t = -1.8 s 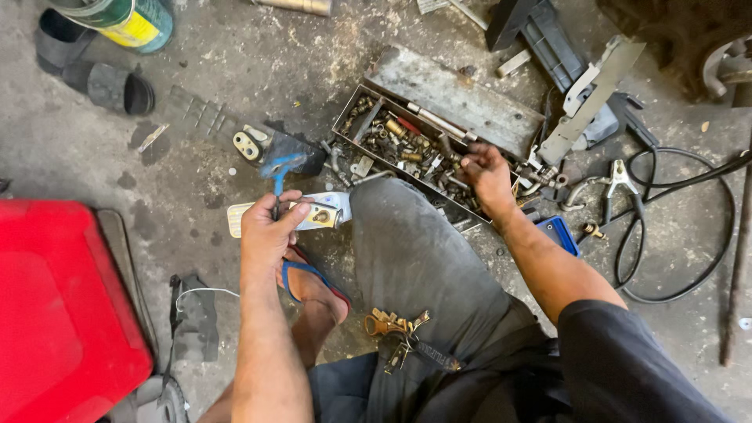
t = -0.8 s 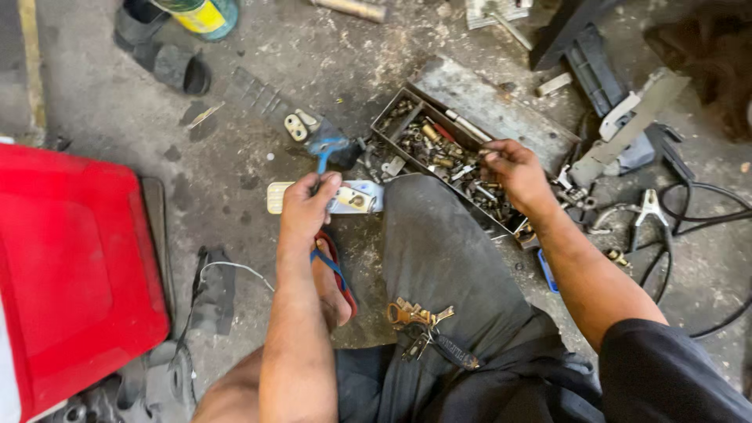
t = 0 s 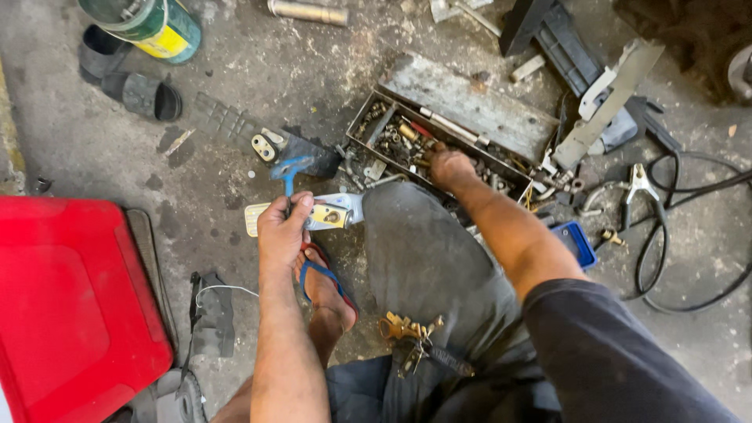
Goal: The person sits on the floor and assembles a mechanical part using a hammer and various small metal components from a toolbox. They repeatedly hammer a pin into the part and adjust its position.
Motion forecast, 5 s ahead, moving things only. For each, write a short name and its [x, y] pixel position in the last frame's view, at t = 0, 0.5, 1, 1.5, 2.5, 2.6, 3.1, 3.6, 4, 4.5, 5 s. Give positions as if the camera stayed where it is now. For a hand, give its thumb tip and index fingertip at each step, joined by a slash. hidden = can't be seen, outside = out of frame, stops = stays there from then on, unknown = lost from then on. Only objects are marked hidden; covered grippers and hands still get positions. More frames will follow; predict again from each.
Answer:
blue T-handle hex key: [289, 173] [293, 169] [291, 168] [291, 171] [293, 169] [292, 169] [291, 167] [295, 167] [301, 163] stops
silver evaporator core with valve block: [308, 215] [310, 211] [310, 210] [309, 213] [310, 210] [310, 209] [311, 209] [314, 209] [320, 207] stops
right hand: [432, 168]/[429, 155] [451, 162]/[446, 155] [434, 175]/[433, 161] [468, 183]/[461, 177] [467, 190]/[468, 187] [468, 185]/[466, 185] [474, 188]/[467, 188] stops

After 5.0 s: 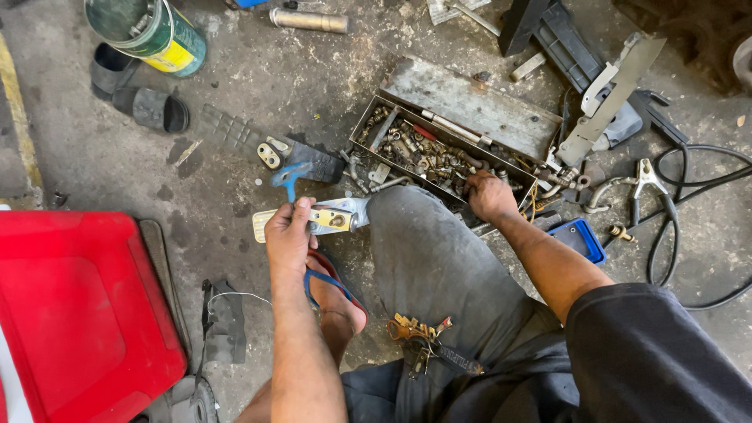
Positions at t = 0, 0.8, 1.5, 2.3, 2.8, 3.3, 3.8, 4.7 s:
blue T-handle hex key: [289, 179] [289, 184] [296, 183] [285, 187] [290, 179] [292, 180] [285, 168] [255, 177]
silver evaporator core with valve block: [313, 219] [314, 224] [312, 221] [306, 229] [308, 221] [314, 221] [309, 214] [285, 223]
left hand: [304, 199]/[314, 204] [304, 208]/[314, 210] [310, 206]/[316, 216] [300, 211]/[309, 218] [303, 203]/[311, 211] [305, 201]/[312, 213] [299, 192]/[307, 201] [273, 203]/[278, 212]
right hand: [474, 190]/[467, 189] [416, 161]/[404, 157] [397, 151]/[387, 136] [447, 187]/[445, 177] [555, 305]/[554, 297] [628, 348]/[610, 350] [585, 354]/[527, 348] [529, 422]/[496, 398]

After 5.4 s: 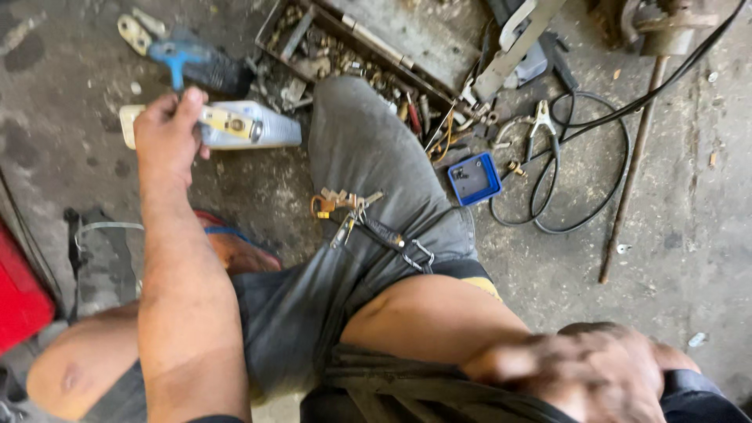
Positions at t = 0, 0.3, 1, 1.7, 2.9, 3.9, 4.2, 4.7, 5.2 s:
blue T-handle hex key: [175, 60] [171, 77] [177, 60] [187, 53] [184, 54] [185, 45] stops
silver evaporator core with valve block: [214, 126] [206, 136] [213, 128] [221, 118] [219, 115] [228, 101] stops
left hand: [194, 91]/[202, 104] [192, 100]/[199, 115] [199, 95]/[207, 111] [209, 91]/[215, 105] [209, 87]/[217, 95] [208, 80]/[216, 86] stops
right hand: [549, 396]/[523, 392] [564, 409]/[541, 408] [532, 290]/[517, 288] [478, 191]/[478, 185] [406, 125]/[400, 116] [369, 86]/[362, 68] [363, 66]/[342, 37] [379, 91]/[366, 76] [404, 111]/[373, 99]

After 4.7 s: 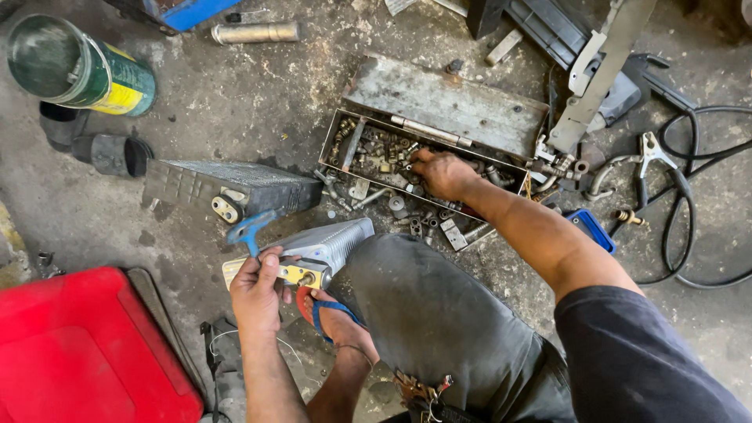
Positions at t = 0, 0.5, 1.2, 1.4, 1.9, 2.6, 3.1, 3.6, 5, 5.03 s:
blue T-handle hex key: [248, 231] [250, 228] [253, 229] [251, 232] [253, 231] [256, 230] [257, 225] [259, 219] [262, 208] [262, 207]
small metal fitting: hidden hidden hidden hidden hidden hidden hidden [439, 177] [454, 186] [456, 184]
left hand: [270, 256]/[277, 250] [271, 254]/[279, 248] [274, 253]/[282, 249] [273, 254]/[281, 250] [275, 255]/[281, 251] [277, 255]/[283, 250] [279, 250]/[285, 245] [280, 244]/[287, 240] [285, 230]/[291, 230] [285, 230]/[291, 229]
right hand: [431, 183]/[415, 168] [460, 200]/[426, 191] [432, 191]/[428, 172] [434, 163]/[420, 151] [460, 199]/[461, 186] [429, 190]/[419, 180] [423, 176]/[418, 168] [448, 181]/[430, 172] [457, 187]/[450, 174] [459, 184]/[453, 171]

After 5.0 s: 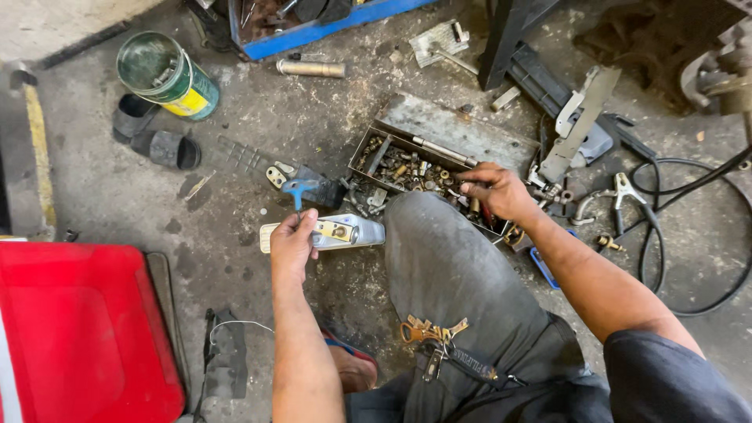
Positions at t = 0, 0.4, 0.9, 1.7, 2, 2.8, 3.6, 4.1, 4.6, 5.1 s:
blue T-handle hex key: [296, 190] [303, 204] [291, 208] [286, 209] [286, 209] [287, 210] [301, 203] [304, 200] [305, 185] [301, 187]
silver evaporator core with valve block: [323, 233] [322, 247] [306, 257] [296, 264] [295, 264] [302, 259] [305, 250] [311, 241] [313, 222] [318, 219]
small metal fitting: [463, 188] [444, 171] hidden hidden hidden [336, 245] [342, 237] hidden hidden hidden
right hand: [466, 188]/[461, 177] [448, 176]/[444, 163] [311, 238]/[307, 227] [314, 240]/[297, 234] [314, 240]/[305, 233] [340, 263]/[335, 225] [343, 246]/[343, 231] [390, 204]/[392, 183] [494, 213]/[495, 183] [497, 210]/[496, 195]

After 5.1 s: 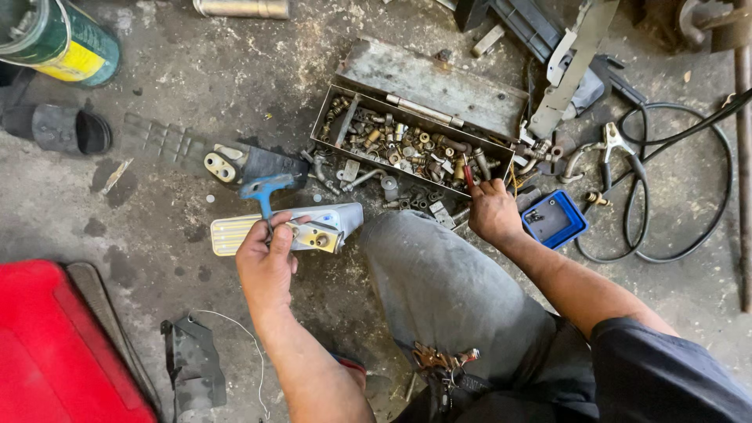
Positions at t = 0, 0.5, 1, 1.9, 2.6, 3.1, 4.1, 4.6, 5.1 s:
blue T-handle hex key: [264, 192] [270, 197] [279, 193] [289, 197] [280, 207] stops
silver evaporator core with valve block: [288, 230] [301, 225] [311, 213] [291, 239] [281, 264] stops
left hand: [285, 225]/[287, 217] [285, 237]/[288, 222] [290, 228]/[294, 213] [314, 228]/[309, 220] [306, 236]/[307, 231] [303, 233]/[305, 230] [294, 233]/[305, 233] [297, 231]/[306, 240] [302, 232]/[310, 227]
right hand: [475, 208]/[474, 192] [478, 205]/[475, 176] [472, 198]/[473, 175] [415, 162]/[423, 157] [325, 259]/[336, 232] [313, 250]/[325, 232] [306, 252]/[311, 231] [310, 256]/[304, 239] [310, 259]/[306, 236]

